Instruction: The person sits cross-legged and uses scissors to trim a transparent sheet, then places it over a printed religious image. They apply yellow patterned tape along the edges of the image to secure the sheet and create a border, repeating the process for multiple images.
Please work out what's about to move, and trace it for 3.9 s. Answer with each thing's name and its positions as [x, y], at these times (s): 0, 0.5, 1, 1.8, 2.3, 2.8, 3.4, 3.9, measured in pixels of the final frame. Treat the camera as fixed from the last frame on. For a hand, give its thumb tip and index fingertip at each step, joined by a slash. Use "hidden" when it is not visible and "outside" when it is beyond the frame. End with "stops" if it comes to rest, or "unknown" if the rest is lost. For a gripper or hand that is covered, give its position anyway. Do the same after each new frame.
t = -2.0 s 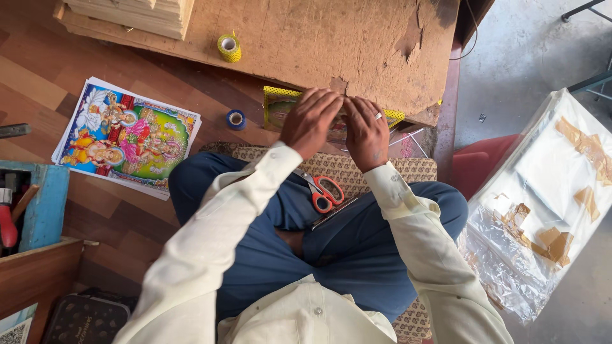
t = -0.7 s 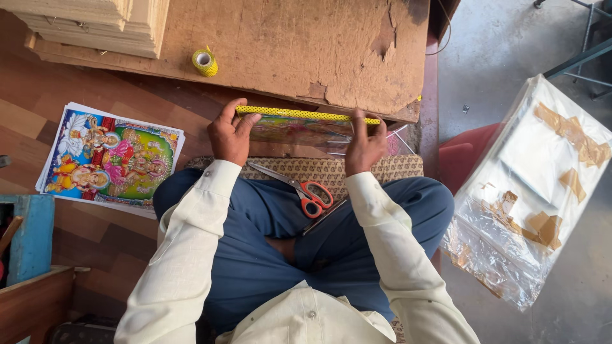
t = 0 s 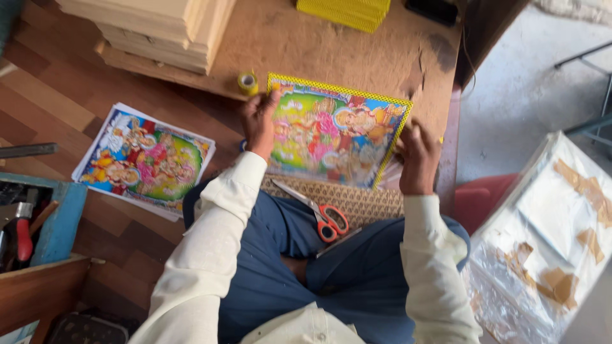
religious picture board with yellow taped border: [335, 132] [330, 124] [334, 124] [324, 113] [324, 107] stops
yellow patterned tape roll: [248, 83] [248, 83] [248, 83] [248, 83] [248, 82] [325, 162] [325, 170] [255, 153]
left hand: [279, 91]/[282, 97] [285, 112]/[288, 110] [284, 114]/[284, 116] [271, 110]/[272, 108] [262, 91]/[251, 74] [318, 170]/[322, 159] [327, 179]/[318, 170] [286, 154]/[267, 149]
right hand: [412, 132]/[398, 130] [384, 145]/[372, 142] [386, 145]/[371, 144] [373, 147]/[366, 148] [373, 138]/[366, 140] [359, 160]/[349, 156] [334, 168]/[333, 167] [380, 147]/[378, 153]

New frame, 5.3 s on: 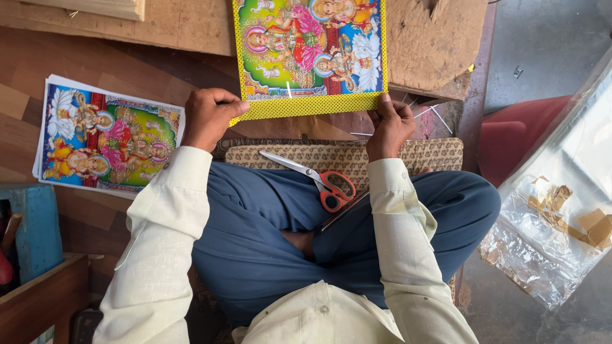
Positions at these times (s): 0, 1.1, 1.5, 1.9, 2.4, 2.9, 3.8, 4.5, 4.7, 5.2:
yellow patterned tape roll: [229, 115] [230, 112] [230, 113] [230, 112] [229, 115] [243, 116] [251, 119] [265, 127] stops
orange-handled scissors: [318, 181] [318, 181] [318, 181] [318, 181] [318, 181] [318, 181] [318, 179] [319, 187] [305, 170] [301, 156]
left hand: [246, 105]/[240, 103] [242, 102]/[235, 104] [242, 103]/[236, 105] [243, 104]/[236, 105] [243, 106]/[238, 106] [250, 110]/[249, 109] [255, 109]/[255, 110] [267, 119]/[263, 126] [263, 121]/[260, 124] [262, 121]/[258, 125]
right hand: [389, 95]/[387, 104] [382, 96]/[383, 105] [383, 95]/[383, 105] [383, 95]/[382, 104] [385, 95]/[387, 89] [277, 141]/[278, 111] [318, 215]/[318, 195] [301, 224]/[296, 215] [287, 200]/[281, 194] [276, 189]/[274, 175]

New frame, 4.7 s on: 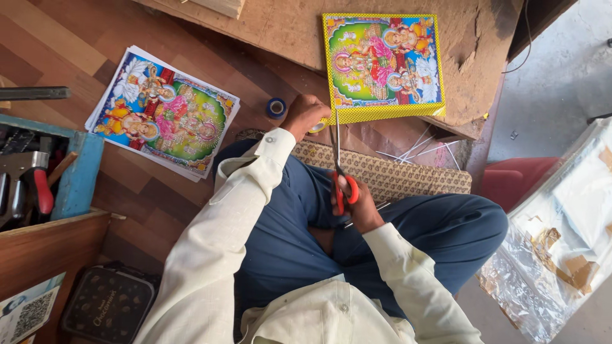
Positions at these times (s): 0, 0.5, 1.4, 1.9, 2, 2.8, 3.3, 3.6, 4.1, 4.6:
religious picture board with yellow taped border: [383, 63] [383, 63] [383, 63] [388, 59] [389, 60] [410, 74] [395, 119] [370, 126] [402, 126] [395, 124]
yellow patterned tape roll: [318, 124] [316, 125] [292, 37] [283, 32] stops
orange-handled scissors: [339, 170] [339, 156] [351, 179] stops
left hand: [332, 110]/[326, 113] [329, 110]/[323, 114] [299, 38]/outside [327, 97]/[318, 87] [338, 118]/[326, 100] [349, 141]/[351, 129] [360, 104]/[336, 66] [342, 109]/[337, 93] [355, 99]/[355, 91] [351, 89]/[350, 94]
right hand: [342, 176]/[330, 176] [336, 164]/[329, 158] [360, 162]/[375, 141] [388, 87]/[383, 83] [387, 89]/[384, 86] [410, 97]/[414, 89] [437, 129]/[434, 110] [398, 129]/[392, 112] [461, 144]/[463, 133] [465, 130]/[464, 133]

